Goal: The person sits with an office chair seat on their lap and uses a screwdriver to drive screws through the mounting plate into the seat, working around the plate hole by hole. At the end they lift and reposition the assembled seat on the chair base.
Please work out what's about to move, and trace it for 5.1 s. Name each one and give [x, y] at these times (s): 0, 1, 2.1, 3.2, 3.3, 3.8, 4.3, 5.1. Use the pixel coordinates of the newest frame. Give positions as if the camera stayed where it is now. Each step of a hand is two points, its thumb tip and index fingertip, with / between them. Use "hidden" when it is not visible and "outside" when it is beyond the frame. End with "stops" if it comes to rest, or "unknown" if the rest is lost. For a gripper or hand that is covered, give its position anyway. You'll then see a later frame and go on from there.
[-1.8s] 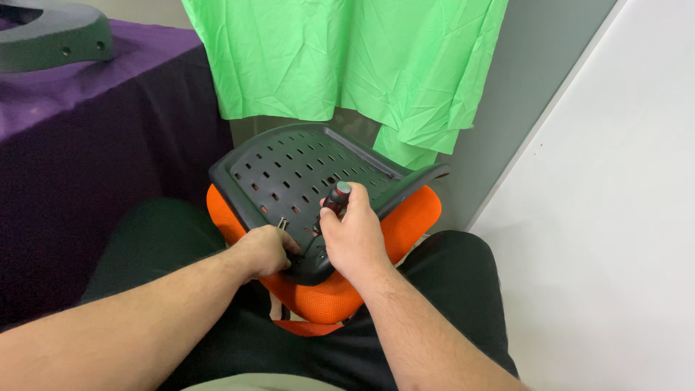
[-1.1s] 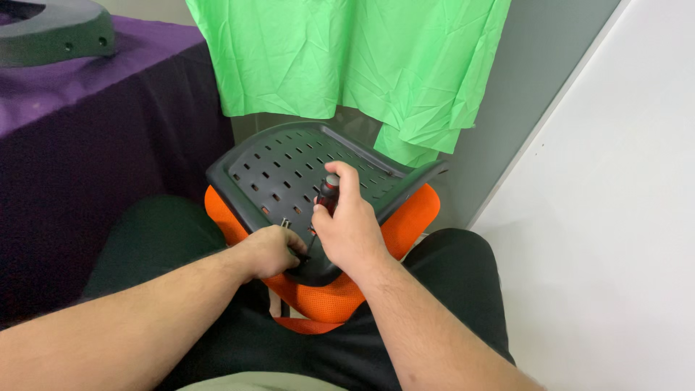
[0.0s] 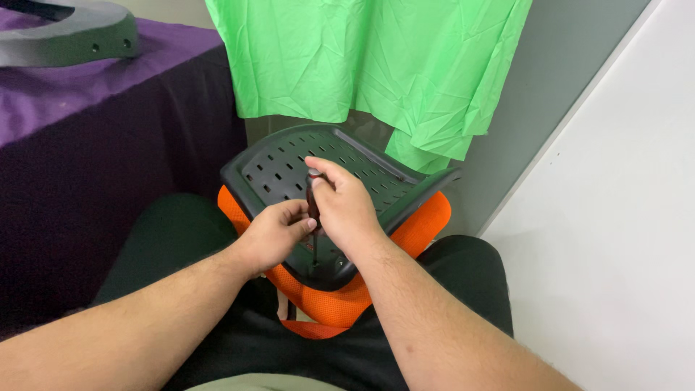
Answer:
left hand: [315, 222]/[321, 218] [316, 219]/[325, 214] [315, 206]/[328, 212] [320, 210]/[327, 215] [314, 209]/[327, 209] [316, 212]/[330, 212] [316, 217]/[331, 212] [321, 223]/[326, 218]
right hand: [319, 185]/[307, 168] [334, 169]/[322, 172] [329, 165]/[318, 174] [325, 168]/[321, 170] [333, 169]/[323, 174] [335, 167]/[322, 171] [334, 164]/[326, 172] [327, 165]/[321, 173]

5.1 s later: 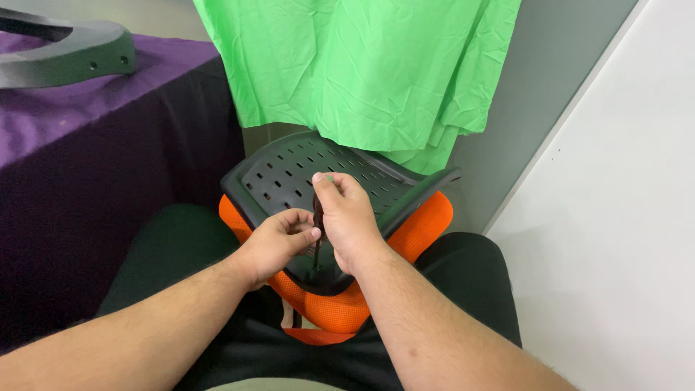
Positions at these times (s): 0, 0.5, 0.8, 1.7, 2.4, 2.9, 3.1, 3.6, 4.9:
left hand: [317, 231]/[323, 226] [315, 227]/[325, 226] [317, 226]/[326, 226] [318, 233]/[323, 225] [309, 273]/[318, 268] [304, 272]/[308, 269] [304, 266]/[312, 260] [311, 233]/[323, 227] [310, 225]/[322, 227]
right hand: [320, 174]/[314, 182] [326, 172]/[315, 176] [324, 174]/[314, 174] [319, 172]/[310, 172] [312, 183]/[309, 167] [303, 188]/[301, 169] [312, 185]/[306, 167] [305, 184]/[302, 169] [318, 178]/[307, 185]

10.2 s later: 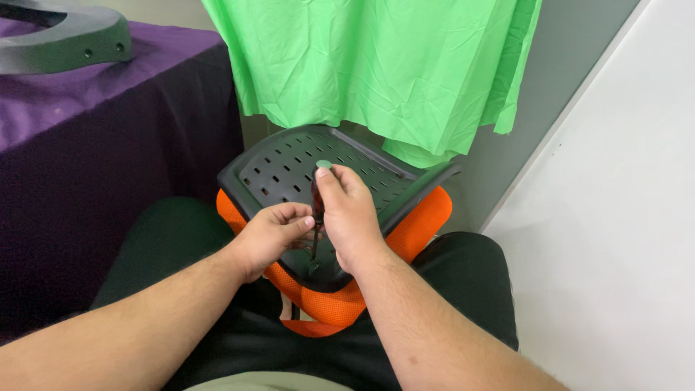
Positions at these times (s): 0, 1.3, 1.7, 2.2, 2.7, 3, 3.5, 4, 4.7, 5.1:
right hand: [325, 172]/[314, 174] [314, 167]/[313, 152] [328, 167]/[320, 168] [327, 167]/[315, 173] [335, 169]/[319, 174] [338, 167]/[318, 176] [339, 171]/[323, 176] [321, 170]/[316, 173] [324, 169]/[314, 175] [312, 178]/[311, 177]

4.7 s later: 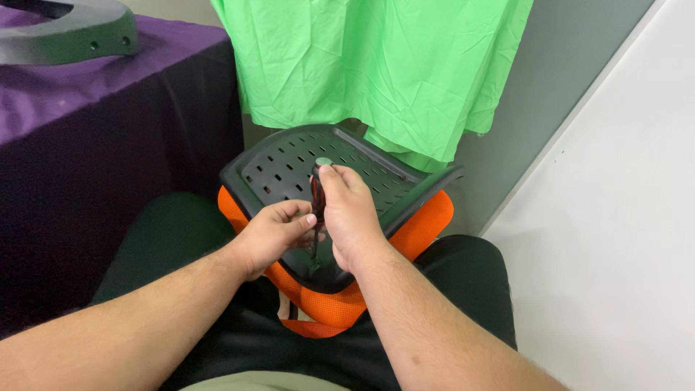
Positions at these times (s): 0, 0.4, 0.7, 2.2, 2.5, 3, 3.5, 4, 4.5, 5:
right hand: [327, 167]/[316, 173] [315, 175]/[313, 174] [310, 178]/[310, 176] [310, 182]/[302, 182] [308, 180]/[302, 178] [315, 178]/[304, 180] [319, 180]/[313, 177] [308, 185]/[310, 178] [301, 178]/[301, 175] [305, 176]/[305, 174]

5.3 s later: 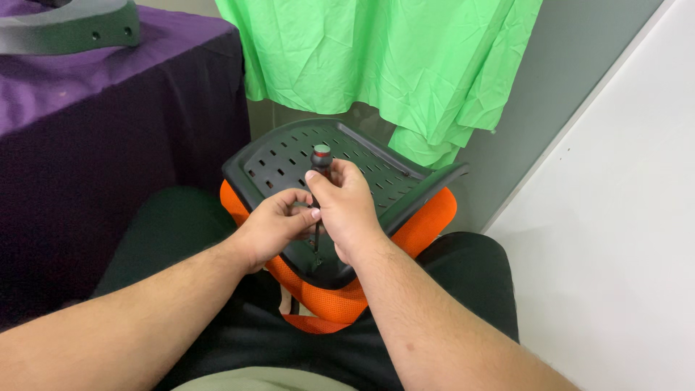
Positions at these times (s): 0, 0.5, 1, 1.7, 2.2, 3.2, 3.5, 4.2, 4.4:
red and black screwdriver: [317, 197] [315, 195] [317, 191] [314, 193] [312, 193] [320, 182] stops
left hand: [318, 209]/[322, 206] [316, 205]/[325, 204] [315, 204]/[325, 204] [315, 205]/[326, 205] [312, 205]/[321, 201] [319, 192]/[326, 192] [321, 196]/[326, 199] stops
right hand: [312, 167]/[314, 161] [311, 169]/[309, 164] [321, 164]/[313, 164] [312, 170]/[317, 160] [310, 166]/[314, 158] [308, 149]/[313, 120] [307, 157]/[312, 126] [327, 154]/[323, 124] [316, 156]/[317, 131]

